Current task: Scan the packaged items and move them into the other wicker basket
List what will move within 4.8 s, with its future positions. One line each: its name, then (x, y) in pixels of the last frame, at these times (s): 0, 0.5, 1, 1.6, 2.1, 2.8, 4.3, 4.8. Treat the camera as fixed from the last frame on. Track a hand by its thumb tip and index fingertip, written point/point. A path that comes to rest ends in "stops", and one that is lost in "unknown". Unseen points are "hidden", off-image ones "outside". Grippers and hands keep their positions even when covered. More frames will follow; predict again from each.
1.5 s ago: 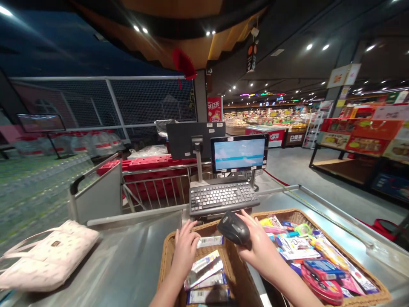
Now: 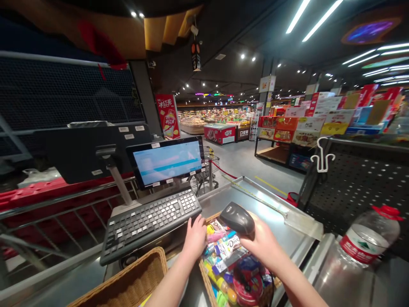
black barcode scanner: (238, 220) (239, 218) (242, 216) (239, 218) (221, 227) (182, 249) (144, 284) (142, 299)
pink candy tube: (216, 236) (216, 236) (208, 232) (198, 227) (184, 237) (143, 238) (108, 295) outside
left hand: (204, 239)/(207, 233) (209, 237)/(214, 230) (229, 229)/(236, 218) (198, 230)/(197, 229) (169, 244)/(169, 243) (114, 262)/(113, 253) outside outside
right hand: (243, 236)/(234, 226) (245, 234)/(235, 221) (248, 233)/(239, 223) (245, 234)/(236, 224) (230, 244)/(216, 223) (196, 269)/(177, 250) outside/(139, 299) outside/(137, 305)

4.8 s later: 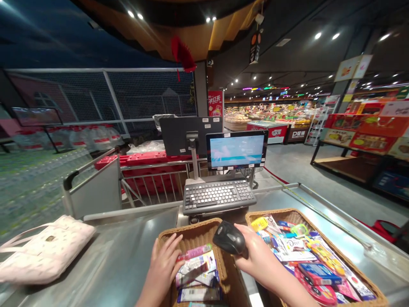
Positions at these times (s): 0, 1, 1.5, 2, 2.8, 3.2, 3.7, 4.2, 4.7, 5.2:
black barcode scanner: (231, 239) (308, 214) (327, 211) (331, 210) (308, 219) (284, 216) (263, 221) (260, 227) (246, 235) (231, 247)
pink candy tube: (195, 252) hidden hidden hidden hidden hidden hidden hidden (194, 300) (194, 300)
blue candy stick: (285, 236) hidden hidden hidden (260, 220) (256, 198) (243, 197) (235, 204) (210, 228) (202, 271)
left hand: (183, 260)/(180, 257) (245, 238)/(247, 232) (291, 224)/(293, 218) unknown
right hand: (243, 258)/(228, 241) (317, 233)/(308, 222) (337, 228)/(324, 215) (341, 228)/(323, 209) (321, 238)/(303, 216) (296, 234)/(278, 213) (280, 244)/(259, 222) (277, 249)/(257, 227) (263, 256)/(243, 238) (243, 264)/(229, 249)

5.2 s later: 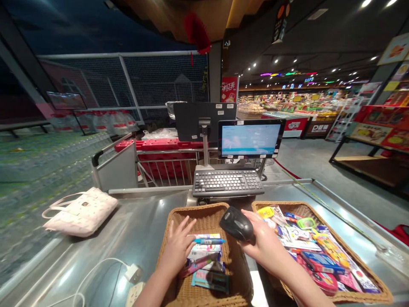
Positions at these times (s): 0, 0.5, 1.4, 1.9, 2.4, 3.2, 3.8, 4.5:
black barcode scanner: (237, 225) (239, 225) (329, 204) (335, 203) (317, 202) (279, 205) (269, 207) (251, 218)
blue candy stick: (208, 241) (207, 268) hidden hidden hidden hidden hidden (216, 266)
small yellow candy pack: (265, 212) (265, 212) (266, 208) (267, 206) (260, 198) (241, 185) (229, 187) (212, 211)
left hand: (194, 241)/(196, 243) (195, 261)/(194, 265) unknown
right hand: (247, 241)/(235, 227) (250, 243)/(238, 225) (337, 220)/(321, 196) (341, 218)/(326, 197) (327, 220)/(311, 197) (295, 225)/(273, 200) (283, 225)/(263, 201) (264, 234)/(247, 221)

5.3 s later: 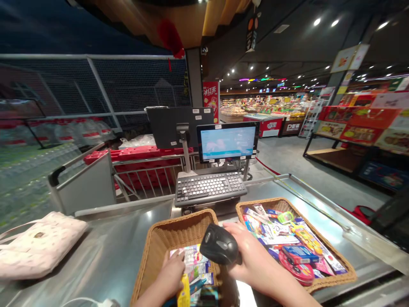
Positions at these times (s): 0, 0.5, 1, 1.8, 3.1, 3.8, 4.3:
black barcode scanner: (220, 246) (298, 212) (319, 208) (308, 200) (256, 204) (233, 218) (220, 228)
flat pale blue and yellow packet: (268, 231) (268, 231) (268, 231) (262, 213) (225, 191) (204, 208) (195, 240)
left hand: (186, 286)/(189, 275) (262, 228)/(271, 227) unknown
right hand: (235, 264)/(220, 252) (307, 229)/(288, 203) (329, 225)/(311, 199) (318, 215)/(301, 193) (269, 222)/(252, 204) (247, 235)/(231, 223) (231, 245)/(218, 235)

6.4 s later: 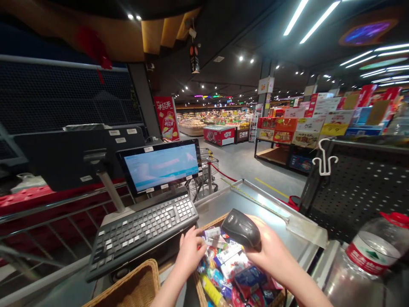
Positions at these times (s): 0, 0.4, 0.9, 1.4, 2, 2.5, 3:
black barcode scanner: (242, 229) (238, 234) (238, 235) (206, 256) (181, 284) outside outside
white packet with blue end: (213, 234) (215, 241) (210, 230) (179, 227) (157, 240) (132, 270) outside
left hand: (202, 245)/(203, 252) (215, 248)/(210, 250) (198, 235)/(201, 242) (152, 237)/(154, 250) (113, 264)/(116, 280) outside outside
right hand: (252, 246)/(235, 224) (249, 253)/(231, 229) (250, 256)/(232, 234) (224, 281)/(202, 257) outside/(173, 284) outside outside

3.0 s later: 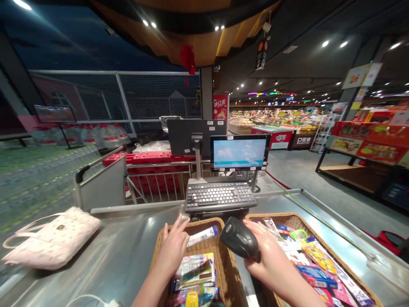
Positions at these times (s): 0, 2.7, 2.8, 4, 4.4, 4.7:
black barcode scanner: (240, 239) (326, 222) (323, 222) (302, 219) (294, 219) (291, 219)
white packet with blue end: (272, 228) hidden (272, 225) (257, 196) (250, 192) (247, 193)
right hand: (254, 260)/(237, 243) (331, 237)/(317, 214) (328, 236)/(315, 213) (312, 236)/(296, 212) (306, 239)/(289, 213) (303, 238)/(285, 215)

